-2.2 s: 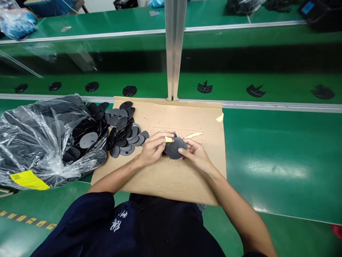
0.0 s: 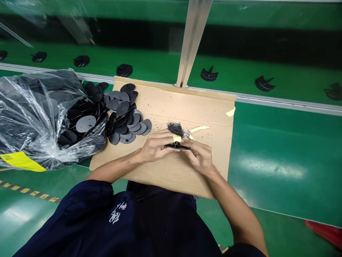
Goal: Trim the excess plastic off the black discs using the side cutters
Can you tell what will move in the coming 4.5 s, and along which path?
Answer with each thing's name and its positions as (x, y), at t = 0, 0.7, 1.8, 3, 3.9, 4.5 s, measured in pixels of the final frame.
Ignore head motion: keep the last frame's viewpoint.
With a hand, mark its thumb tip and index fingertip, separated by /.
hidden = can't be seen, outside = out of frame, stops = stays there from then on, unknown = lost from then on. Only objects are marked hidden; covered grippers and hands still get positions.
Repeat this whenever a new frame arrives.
yellow-handled side cutters: (193, 133) (193, 134) (188, 142) (187, 143) (182, 148) (190, 142)
curved black plastic piece: (178, 146) (164, 139) (170, 139) (169, 141) (172, 136) (170, 140)
black plastic disc: (174, 144) (163, 137) (168, 138) (168, 140) (170, 135) (169, 139)
left hand: (179, 149)/(185, 140) (175, 140)/(174, 135) (177, 143)/(175, 138) (176, 144)/(177, 138) (175, 139)/(173, 132) (174, 140)/(177, 138)
right hand: (181, 148)/(176, 144) (190, 140)/(191, 125) (184, 146)/(184, 135) (183, 146)/(181, 137) (177, 152)/(176, 142) (186, 146)/(186, 134)

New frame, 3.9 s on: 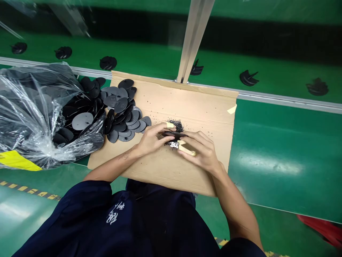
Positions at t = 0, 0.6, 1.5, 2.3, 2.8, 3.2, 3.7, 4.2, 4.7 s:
yellow-handled side cutters: (183, 146) (191, 141) (189, 143) (196, 129) (199, 128) stops
curved black plastic piece: (173, 134) (171, 137) (170, 139) (172, 136) (175, 143) (173, 152) (172, 158) (174, 158) (178, 140)
black plastic disc: (170, 133) (170, 137) (168, 138) (169, 136) (172, 141) (170, 149) (165, 158) (164, 156) (175, 137)
left hand: (175, 137)/(174, 130) (175, 139)/(178, 136) (175, 142)/(179, 136) (175, 137)/(171, 135) (173, 141)/(180, 141) (178, 151)/(180, 149) (177, 158)/(178, 156) (177, 156)/(177, 155) (178, 138)/(179, 132)
right hand: (177, 151)/(177, 140) (187, 144)/(187, 132) (185, 146)/(185, 134) (191, 134)/(194, 122) (186, 142)/(184, 141) (184, 148)/(181, 147) (182, 153)/(179, 153) (182, 152)/(181, 152) (180, 142)/(183, 145)

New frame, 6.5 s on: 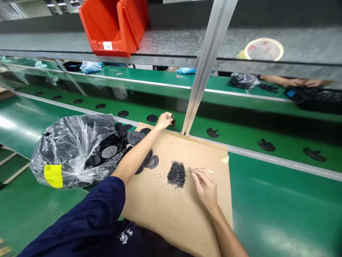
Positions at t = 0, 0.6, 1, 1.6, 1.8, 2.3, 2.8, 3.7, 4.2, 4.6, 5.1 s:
curved black plastic piece: (172, 121) (189, 182) (188, 179) (190, 184) (185, 183) (180, 177) (180, 177) (179, 174) stops
black plastic disc: hidden hidden (139, 134) (176, 179) (177, 174) (178, 176) (178, 177) (174, 178) stops
left hand: (178, 117)/(177, 116) (146, 140)/(148, 141) (137, 132)/(139, 131) (183, 183)/(192, 174) (178, 171)/(182, 166) (179, 175)/(180, 168) (179, 177)/(183, 170) (180, 184)/(184, 175) stops
right hand: (193, 172)/(189, 171) (186, 173)/(185, 173) (187, 176)/(184, 169) (188, 182)/(184, 180) (184, 180)/(183, 180) (181, 177)/(180, 178) (181, 177)/(182, 180) (181, 183)/(178, 181) (180, 185)/(177, 183) (180, 185)/(177, 184) (179, 183)/(178, 181)

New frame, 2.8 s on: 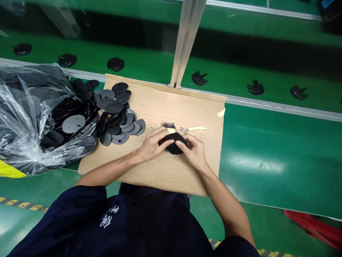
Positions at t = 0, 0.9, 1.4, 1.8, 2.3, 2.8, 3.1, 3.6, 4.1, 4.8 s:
yellow-handled side cutters: (191, 131) (191, 131) (191, 131) (191, 131) (191, 131) (189, 132) (190, 131) (183, 140) stops
curved black plastic piece: (174, 145) (173, 144) (172, 146) (172, 147) (170, 144) (160, 137) (160, 136) (163, 137) (164, 139) (166, 139)
black plastic disc: (172, 140) (168, 143) (167, 144) (167, 145) (166, 143) (158, 136) (158, 135) (161, 136) (162, 138) (165, 139)
left hand: (174, 140)/(178, 131) (174, 148)/(179, 138) (175, 150)/(178, 142) (174, 149)/(179, 141) (174, 149)/(176, 140) (170, 139)/(173, 132) (169, 138)/(172, 131) (170, 140)/(172, 133) stops
right hand: (175, 140)/(177, 142) (176, 146)/(173, 144) (175, 148)/(172, 147) (175, 148)/(172, 148) (174, 148)/(172, 145) (188, 140)/(192, 124) (190, 138)/(191, 126) (179, 143)/(178, 134) (179, 144)/(179, 133) (180, 139)/(179, 132)

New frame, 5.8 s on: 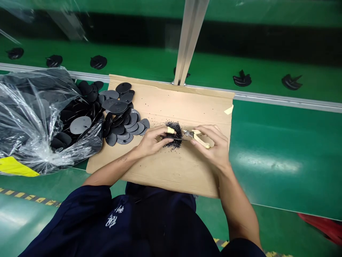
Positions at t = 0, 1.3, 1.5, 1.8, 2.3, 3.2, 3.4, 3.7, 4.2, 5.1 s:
yellow-handled side cutters: (196, 136) (191, 143) (191, 142) (190, 140) (201, 131) stops
curved black plastic piece: (170, 138) (173, 142) (173, 144) (175, 144) (165, 75) (133, 60) stops
black plastic disc: (168, 136) (171, 142) (171, 143) (173, 143) (162, 75) (133, 55) stops
curved black plastic piece: (175, 72) (175, 72) (175, 72) (175, 72) (175, 72) (169, 65) (153, 57) (182, 138) (191, 135) (188, 138)
black plastic disc: hidden hidden hidden hidden hidden hidden hidden hidden (128, 88) (179, 136)
left hand: (174, 139)/(177, 134) (176, 145)/(177, 140) (176, 147)/(178, 140) (173, 143)/(178, 139) (151, 71)/(155, 75) (175, 53)/(172, 51) (153, 52)/(154, 48) (179, 142)/(180, 139) (124, 78)/(127, 78) (169, 133)/(181, 133)
right hand: (190, 139)/(190, 129) (187, 143)/(185, 134) (188, 142)/(186, 135) (186, 141)/(186, 133) (198, 131)/(198, 126) (199, 129)/(202, 126) (202, 129)/(197, 127) (185, 141)/(176, 135) (192, 134)/(189, 131) (187, 138)/(186, 135)

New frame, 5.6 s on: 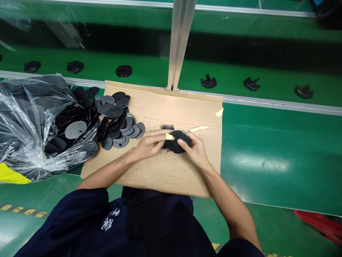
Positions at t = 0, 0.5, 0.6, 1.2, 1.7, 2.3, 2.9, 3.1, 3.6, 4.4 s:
yellow-handled side cutters: (196, 130) (196, 130) (196, 130) (196, 130) (196, 130) (189, 132) (181, 141) (182, 141) stops
curved black plastic piece: (181, 142) (175, 143) (174, 144) (172, 148) (172, 149) (161, 138) (164, 140) (164, 140) (164, 141) (163, 134)
black plastic disc: (174, 141) (168, 141) (167, 142) (167, 146) (167, 147) (159, 137) (161, 139) (161, 139) (161, 140) (160, 134)
left hand: (163, 137)/(175, 138) (173, 145)/(174, 137) (174, 146)/(174, 139) (173, 151)/(176, 142) (175, 153)/(177, 143) (169, 139)/(171, 133) (170, 143)/(171, 138) (171, 142)/(171, 139) (170, 143)/(170, 139) (166, 133)/(165, 129)
right hand: (177, 138)/(181, 142) (174, 143)/(175, 145) (173, 144)/(173, 144) (174, 148)/(170, 147) (171, 149)/(169, 148) (188, 138)/(188, 127) (179, 144)/(177, 133) (180, 145)/(178, 134) (178, 145)/(177, 136) (179, 145)/(177, 138)

